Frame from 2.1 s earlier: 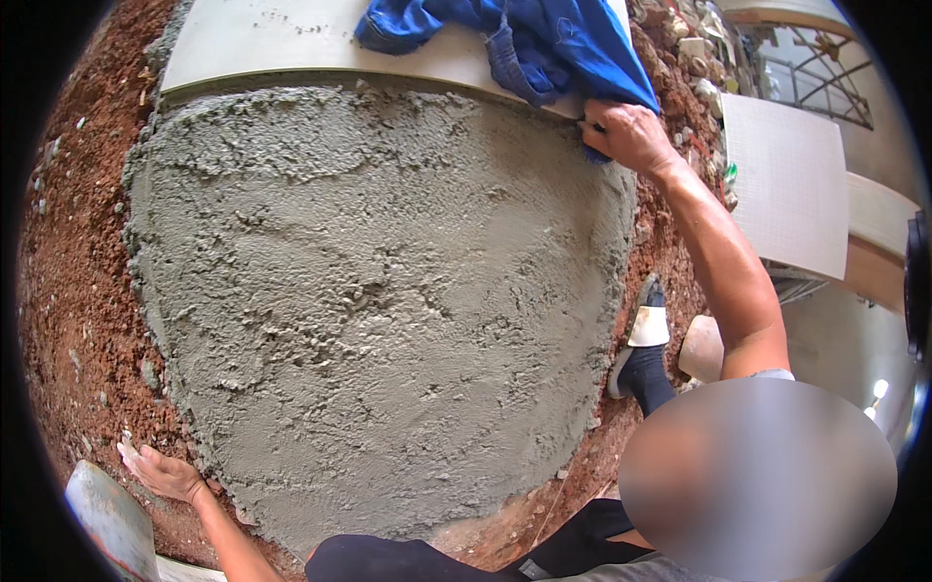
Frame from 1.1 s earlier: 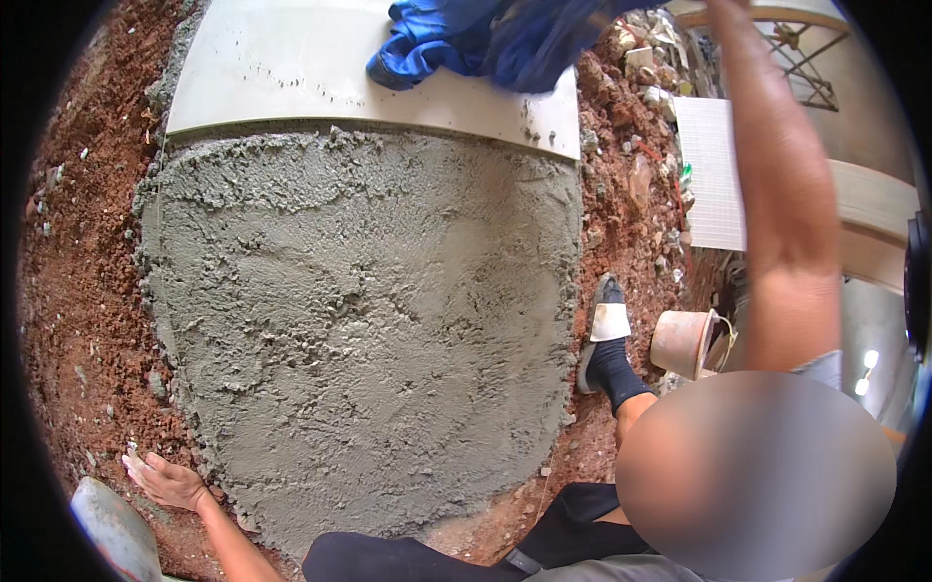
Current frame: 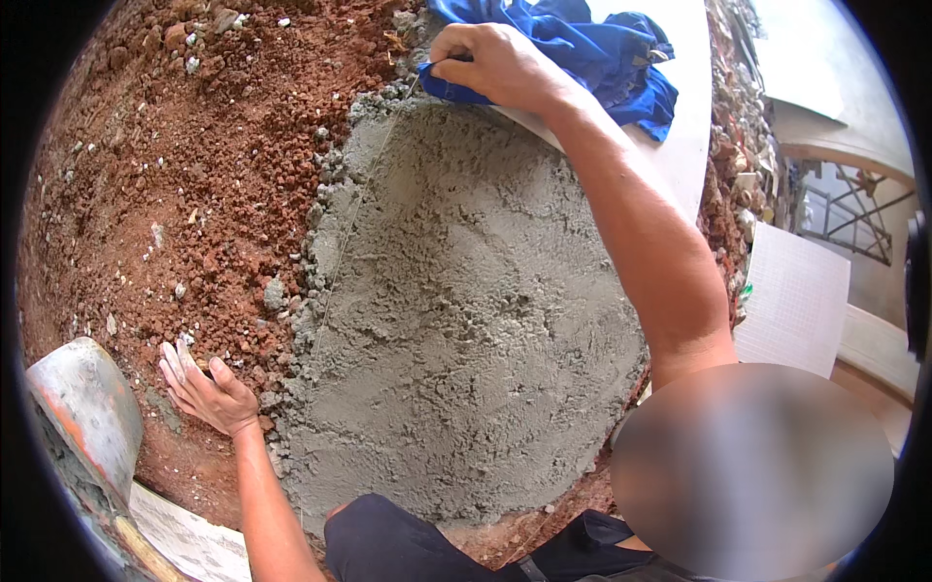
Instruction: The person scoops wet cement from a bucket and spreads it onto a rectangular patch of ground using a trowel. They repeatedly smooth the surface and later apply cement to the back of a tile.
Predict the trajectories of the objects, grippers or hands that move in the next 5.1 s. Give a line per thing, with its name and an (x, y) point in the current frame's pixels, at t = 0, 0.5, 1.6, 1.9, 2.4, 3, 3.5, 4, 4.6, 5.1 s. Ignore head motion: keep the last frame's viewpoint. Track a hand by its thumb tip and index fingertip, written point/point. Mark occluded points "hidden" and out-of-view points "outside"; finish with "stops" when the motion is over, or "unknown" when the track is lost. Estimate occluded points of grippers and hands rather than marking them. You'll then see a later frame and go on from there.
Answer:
blue cloth: (582, 55) (600, 79) (682, 190) (699, 189) (687, 155) (699, 152) stops
beige bucket of smooth wet cement: (692, 435) (692, 435) (692, 435) (692, 435) (692, 435) (692, 435) (692, 435) (692, 435) (693, 434) (636, 483)
left hand: (210, 359)/(175, 339) (204, 360)/(173, 339) (176, 358)/(152, 341) (177, 359)/(152, 342) (192, 352)/(165, 340) (223, 311)/(190, 302) (206, 283)/(176, 269) (173, 422)/(167, 400) (217, 561)/(199, 554) (238, 550)/(214, 542)
right hand: (435, 69)/(437, 58) (540, 130)/(548, 126) (675, 253)/(682, 243) (724, 237)/(722, 232) (684, 114)/(686, 102) outside outside (675, 499)/(688, 501) (713, 459)/(706, 459) (703, 526)/(696, 521)

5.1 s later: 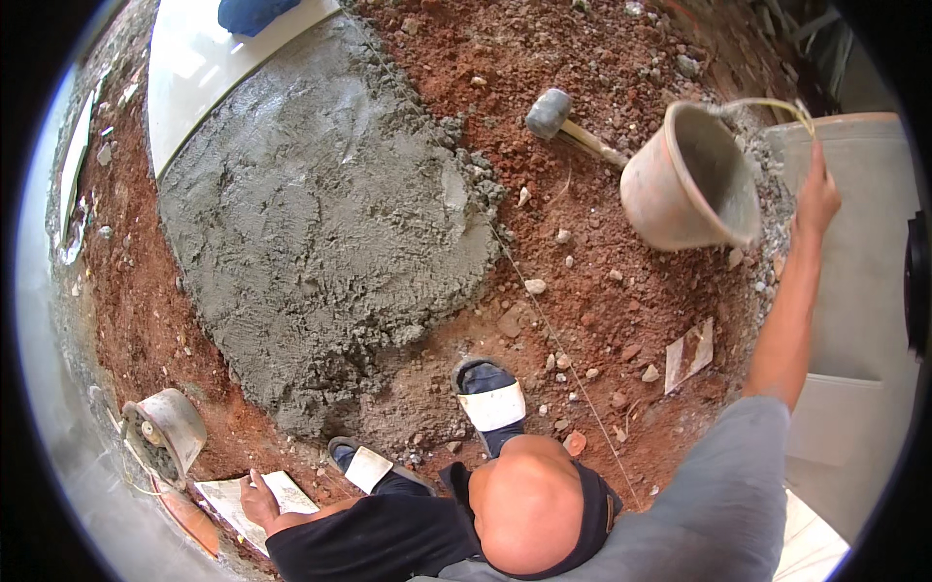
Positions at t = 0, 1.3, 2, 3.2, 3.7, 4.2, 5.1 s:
beige bucket of smooth wet cement: (690, 179) hidden (408, 480) (727, 286) (717, 304) (717, 322) (650, 283)
trowel with wooden handle: (150, 434) (150, 434) (176, 427) (667, 271) (698, 260) (667, 300) (688, 270)
left hand: (253, 470)/(250, 477) (283, 483)/(281, 479) (263, 449)/(261, 436) (597, 231)/(595, 224) (603, 293)/(603, 264) (605, 293)/(605, 267) (585, 284)/(578, 263)
right hand: (819, 143)/(811, 152) (153, 436)/(135, 406) (248, 462)/(233, 429) (688, 302)/(689, 304) (718, 288)/(724, 279) (670, 348)/(686, 347) (720, 344)/(715, 334)

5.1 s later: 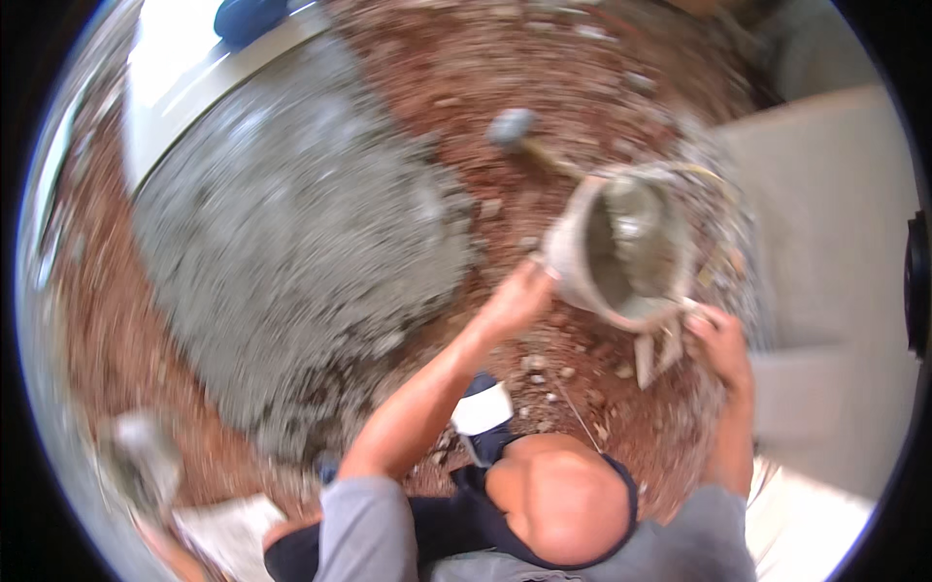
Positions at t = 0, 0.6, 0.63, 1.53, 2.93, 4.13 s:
trowel with wooden handle: (648, 259) (233, 351) (230, 355) (167, 209) (380, 232) (401, 311)
left hand: (555, 279)/(546, 263) (282, 483)/(273, 471) (276, 485)/(268, 474) (200, 410)/(185, 424) stops
right hand: (687, 319)/(681, 314) (293, 321)/(287, 303) (278, 323)/(270, 305) (203, 195)/(217, 177) (394, 284)/(416, 263) (399, 348)/(410, 335)

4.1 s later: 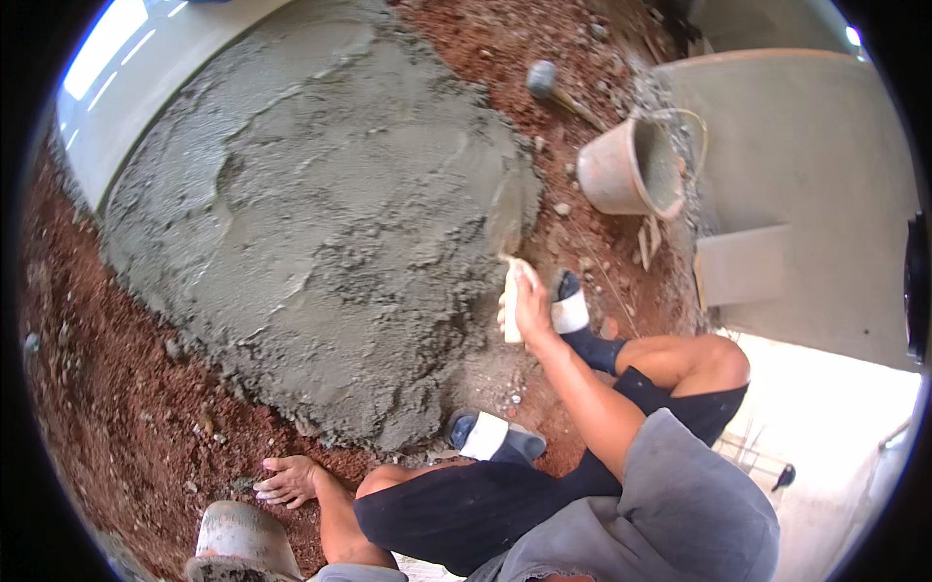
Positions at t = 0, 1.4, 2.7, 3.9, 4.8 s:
trowel with wooden handle: (508, 240) (361, 79) (159, 186) (404, 136) (448, 183)
right hand: (520, 272)/(512, 261) (342, 84)/(335, 91) (194, 169)/(210, 159) (449, 177)/(447, 162) (489, 220)/(484, 208)

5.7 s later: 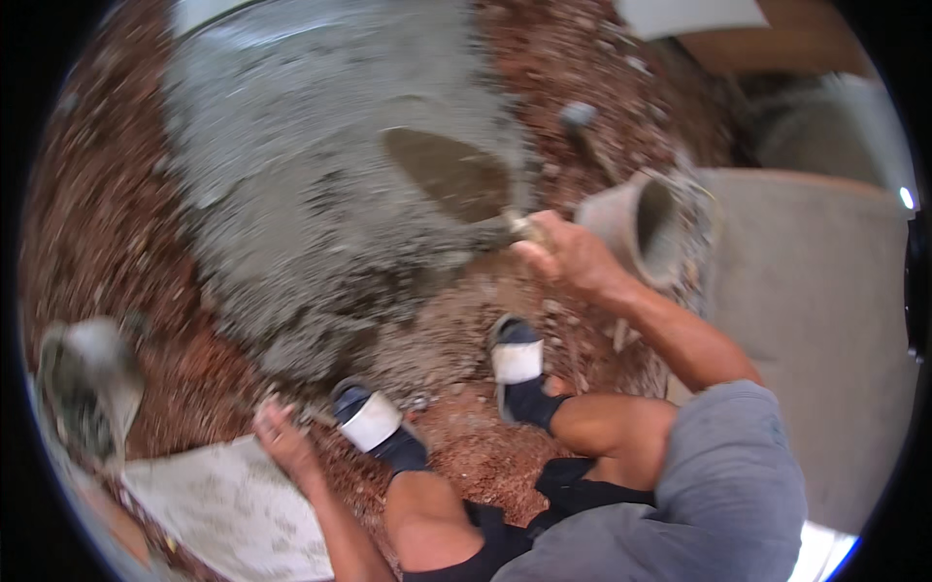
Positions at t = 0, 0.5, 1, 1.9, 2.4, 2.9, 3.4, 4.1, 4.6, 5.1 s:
trowel with wooden handle: (466, 183) (675, 239) (635, 240) (632, 246) (663, 230) (638, 235) (637, 253) (642, 234) (661, 233) (328, 430)
left hand: (270, 407)/(272, 400) (266, 375)/(260, 369) (296, 490)/(290, 493) (320, 507)/(317, 505) (294, 479)/(297, 485) (291, 465)/(289, 470) (285, 451)/(280, 455) (304, 489)/(298, 489) (381, 532)/(379, 532) (374, 560)/(379, 562)
right hand: (527, 250)/(542, 238) (694, 278)/(700, 276) (641, 258)/(643, 258) (651, 269)/(650, 279) (672, 267)/(665, 268) (646, 254)/(647, 249) (648, 269)/(649, 273) (662, 270)/(654, 274) (674, 267)/(674, 275) (407, 442)/(396, 418)

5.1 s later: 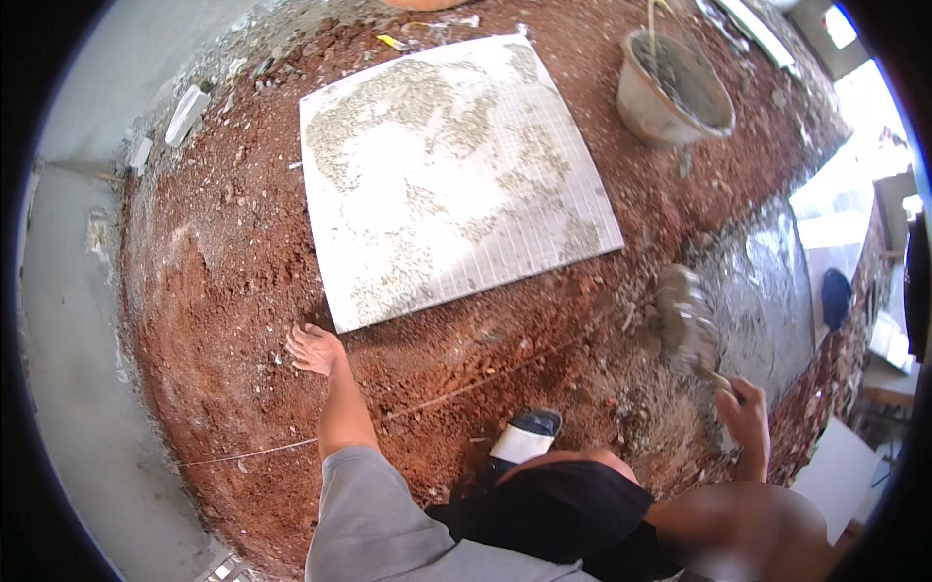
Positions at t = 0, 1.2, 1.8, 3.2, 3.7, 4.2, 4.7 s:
trowel with wooden handle: (690, 332) (413, 253) (407, 250) (476, 97) (446, 156) (510, 205) (446, 231)
right hand: (719, 394)/(720, 385) (466, 268)/(454, 246) (466, 268)/(457, 246) (497, 114)/(514, 120) (461, 172)/(470, 185) (518, 260)/(530, 234) (464, 285)/(467, 256)

